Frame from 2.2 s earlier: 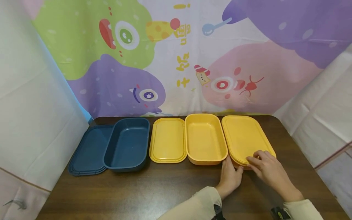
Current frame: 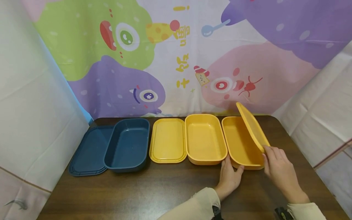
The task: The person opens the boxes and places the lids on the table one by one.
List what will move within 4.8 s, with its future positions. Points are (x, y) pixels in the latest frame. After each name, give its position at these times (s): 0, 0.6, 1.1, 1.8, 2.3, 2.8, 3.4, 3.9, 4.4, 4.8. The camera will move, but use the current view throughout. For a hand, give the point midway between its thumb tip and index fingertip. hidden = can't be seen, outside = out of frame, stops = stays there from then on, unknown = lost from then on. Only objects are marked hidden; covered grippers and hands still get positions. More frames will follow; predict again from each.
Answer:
yellow plastic lid: (253, 127) (260, 126) (269, 128) (277, 129) (281, 132) (281, 135) (282, 138) (282, 139) stops
right hand: (258, 148) (266, 147) (277, 147) (288, 148) (290, 149) (288, 152) (288, 155) (288, 158) (287, 161) (286, 162)

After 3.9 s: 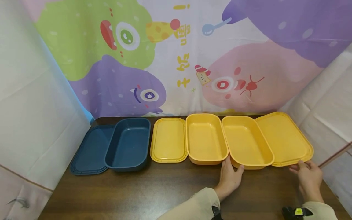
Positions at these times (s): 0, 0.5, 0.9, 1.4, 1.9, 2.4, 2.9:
right hand: (290, 158) (290, 161) (288, 162) (286, 164) (286, 166) (285, 167) (281, 163)

